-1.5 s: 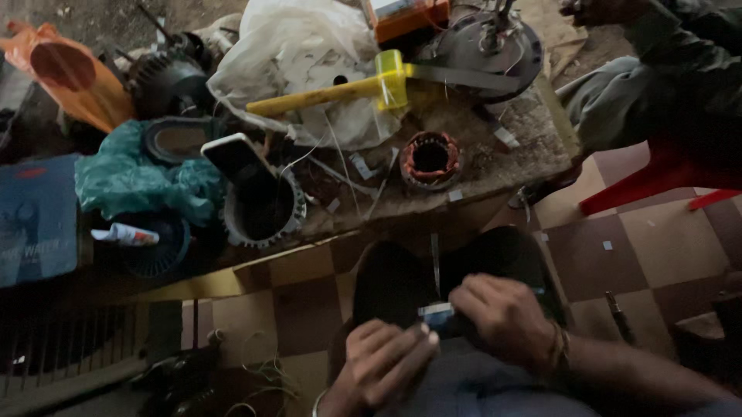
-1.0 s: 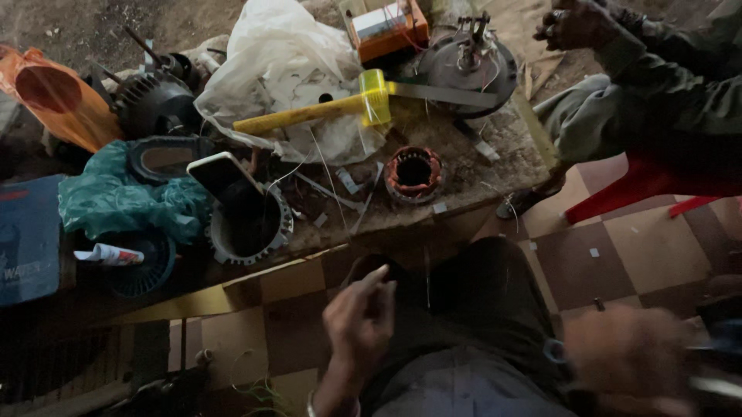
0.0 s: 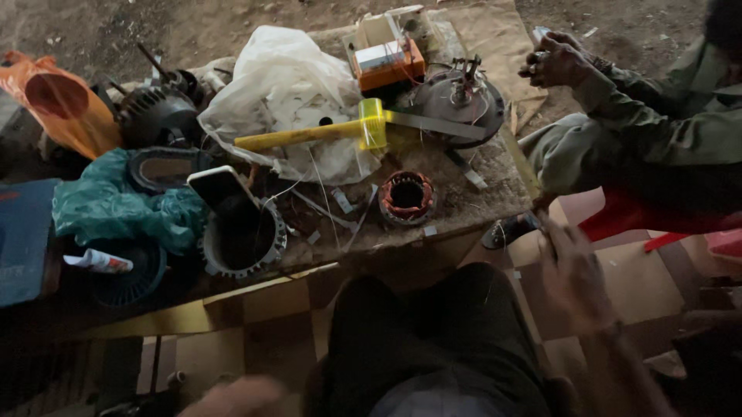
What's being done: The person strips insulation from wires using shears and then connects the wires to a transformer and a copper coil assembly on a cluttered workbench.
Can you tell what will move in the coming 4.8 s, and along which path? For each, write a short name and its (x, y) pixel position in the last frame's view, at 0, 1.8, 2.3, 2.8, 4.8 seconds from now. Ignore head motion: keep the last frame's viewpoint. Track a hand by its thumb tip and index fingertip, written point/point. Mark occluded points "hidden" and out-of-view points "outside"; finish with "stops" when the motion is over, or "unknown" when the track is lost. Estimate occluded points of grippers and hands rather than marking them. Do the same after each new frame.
metal shears: (547, 235) (483, 181) stops
orange analog multimeter: (387, 63) (401, 53) outside (271, 96) (260, 106)
tester in taped clear plastic packaging: (378, 32) (378, 32) (378, 32) (378, 32) outside
left hand: (252, 356)/(273, 370) (399, 84)/(386, 49) (325, 38)/outside (257, 122)/(259, 92) outside
right hand: (541, 241)/(541, 223) (479, 293)/(510, 280) unknown

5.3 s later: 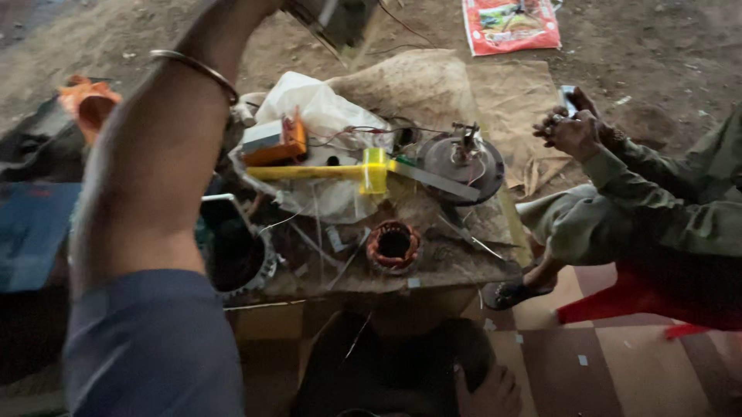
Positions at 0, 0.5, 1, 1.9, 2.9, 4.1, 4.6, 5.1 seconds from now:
tester in taped clear plastic packaging: (370, 28) outside (193, 77) outside (286, 192) (295, 188) stops
red test probe with lead: hidden hidden hidden hidden outside outside (271, 403) (299, 399)
black test probe with lead: hidden hidden hidden hidden outside outside (305, 416) (344, 403)
right hand: (457, 363)/(498, 358) (454, 375)/(500, 371) (456, 380)/(497, 372) outside/(443, 384) outside outside outside outside/(345, 409)

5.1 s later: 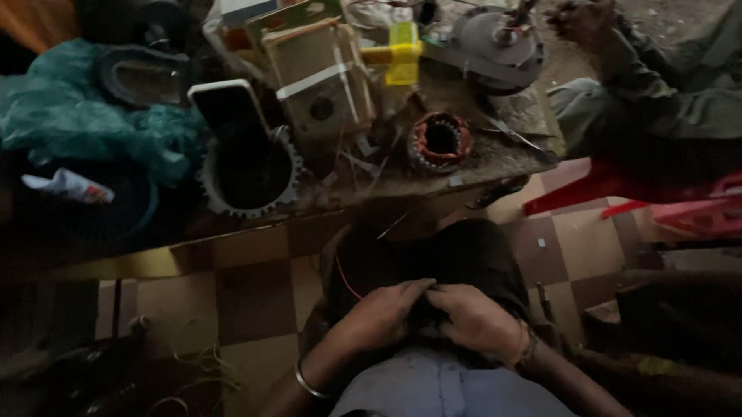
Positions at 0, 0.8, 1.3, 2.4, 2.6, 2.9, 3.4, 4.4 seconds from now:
red test probe with lead: (377, 303) (443, 254) (457, 250) (458, 267) (454, 256) (427, 250) (390, 229) (452, 229)
black test probe with lead: (427, 299) (472, 256) (503, 229) (494, 234) (507, 230) (508, 226) (478, 222) (472, 231)
left hand: (417, 319)/(431, 278) (437, 268)/(441, 258) (457, 254)/(459, 242) (448, 278)/(447, 266) (447, 269)/(451, 250) (426, 258)/(426, 246) (390, 231)/(390, 226) (460, 226)/(461, 218)
right hand: (439, 323)/(424, 304) (473, 263)/(465, 258) (506, 232)/(495, 226) (502, 231)/(489, 226) (507, 233)/(491, 229) (510, 227)/(495, 222) (469, 221)/(451, 219) (474, 235)/(470, 233)

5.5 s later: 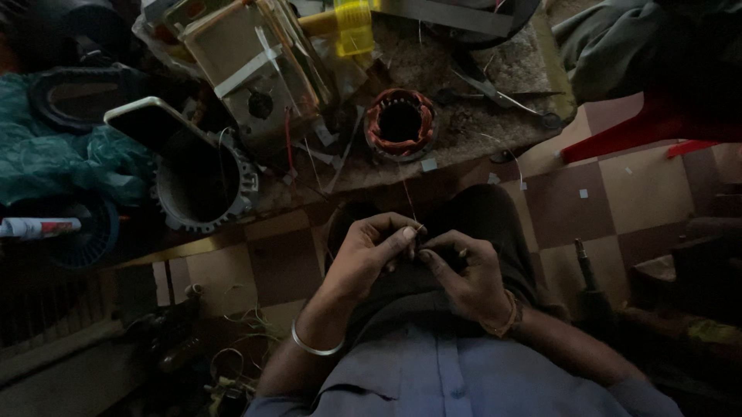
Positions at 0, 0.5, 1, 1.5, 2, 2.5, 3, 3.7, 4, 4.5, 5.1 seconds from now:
red test probe with lead: (410, 241) (411, 237) (410, 238) (400, 235) (389, 241) (377, 245) (359, 236) (349, 231) (348, 237) (356, 226) (376, 230)
black test probe with lead: (429, 253) (467, 219) (482, 175) (493, 157) (491, 152) (492, 157) (482, 157) (468, 157) (471, 158) (439, 173) (473, 187)
thin copper coil lead wire: (410, 206) (407, 202) (400, 192) (391, 189) (391, 201) (378, 205) (363, 209) (352, 204) (352, 207) (366, 204) (382, 200)
left hand: (412, 231)/(421, 232) (414, 227)/(419, 229) (408, 225)/(416, 226) (397, 223)/(405, 226) (389, 227)/(398, 229) (376, 235)/(387, 233) (359, 231)/(371, 230) (349, 229)/(362, 226) (350, 230)/(361, 230) (361, 220)/(368, 220) (382, 224)/(386, 224)
right hand: (423, 254)/(421, 250) (472, 210)/(447, 208) (487, 173)/(478, 159) (497, 157)/(502, 133) (493, 154)/(488, 151) (491, 152)/(479, 159) (481, 155)/(474, 162) (464, 149)/(460, 161) (470, 154)/(462, 159) (438, 173)/(440, 163) (473, 190)/(467, 187)

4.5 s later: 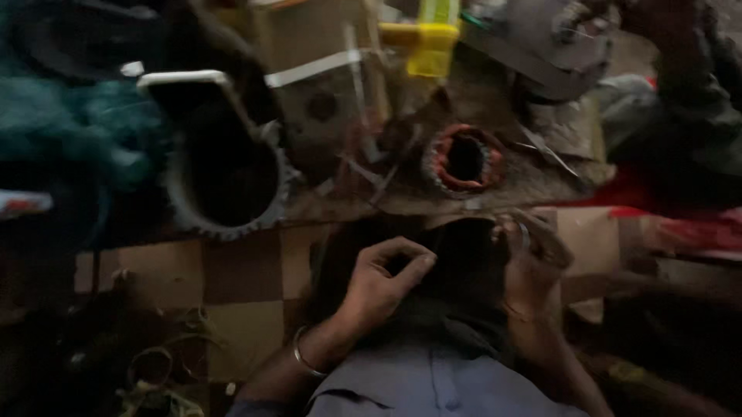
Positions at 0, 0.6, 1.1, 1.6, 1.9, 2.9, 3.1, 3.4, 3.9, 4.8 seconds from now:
red test probe with lead: (422, 264) (440, 271) (438, 267) (445, 274) (446, 272) (421, 284) (421, 284) (422, 284) (422, 280) (396, 233)
black test probe with lead: (510, 222) (522, 237) (497, 228) (475, 271) (473, 268) (456, 278) (454, 274) (454, 275) (465, 267) (523, 224)
thin copper coil lead wire: (441, 244) (452, 242) (453, 236) (456, 248) (456, 248) (440, 259) (441, 257) (440, 257) (440, 255) (420, 232)
left hand: (432, 260)/(434, 259) (449, 267)/(451, 265) (449, 263)/(448, 263) (454, 279)/(458, 272) (454, 281)/(457, 272) (437, 285)/(436, 275) (438, 287)/(439, 276) (437, 285)/(439, 275) (438, 281)/(439, 272) (401, 236)/(407, 230)
right hand: (510, 223)/(512, 213) (524, 241)/(514, 235) (503, 229)/(495, 228) (472, 277)/(479, 265) (469, 273)/(477, 264) (453, 285)/(459, 276) (451, 281)/(456, 272) (451, 282)/(456, 272) (467, 270)/(468, 262) (523, 219)/(513, 220)

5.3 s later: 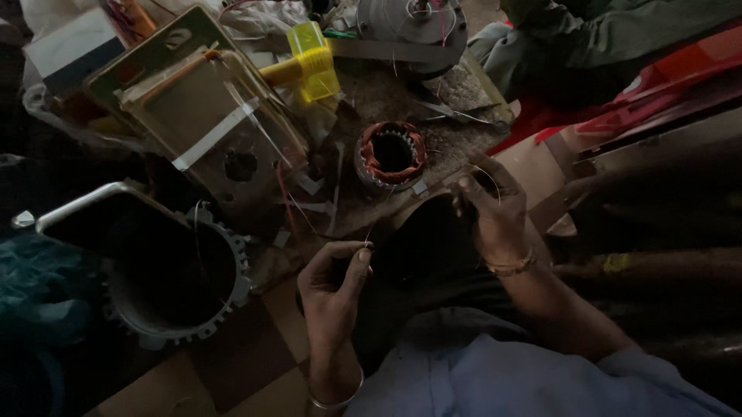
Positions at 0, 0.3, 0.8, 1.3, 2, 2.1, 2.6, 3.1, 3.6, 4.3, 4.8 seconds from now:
red test probe with lead: (364, 255) (372, 253) (366, 253) (354, 260) (374, 257) (373, 257) (365, 257) (357, 272) (365, 262) (404, 393) (358, 177)
black test probe with lead: (466, 182) (467, 183) (462, 184) (457, 184) (463, 184) (462, 184) (468, 186) (473, 187) (460, 194) (466, 319) (580, 165)
thin copper coil lead wire: (371, 229) (377, 227) (373, 231) (369, 235) (382, 231) (381, 231) (379, 235) (376, 240) (386, 241) (399, 243) hidden
left hand: (367, 251)/(370, 247) (375, 249)/(377, 245) (369, 256)/(372, 250) (360, 261)/(363, 252) (379, 253)/(381, 250) (377, 255)/(380, 250) (369, 259)/(373, 253) (367, 268)/(371, 258) (372, 264)/(374, 254) outside (361, 165)/(367, 173)
right hand: (466, 181)/(469, 156) (468, 181)/(470, 157) (466, 177)/(458, 173) (454, 183)/(451, 179) (461, 181)/(461, 168) (462, 180)/(460, 167) (467, 181)/(459, 171) (474, 182)/(465, 189) (460, 195)/(458, 177) (477, 312)/(472, 303) (553, 115)/(537, 112)

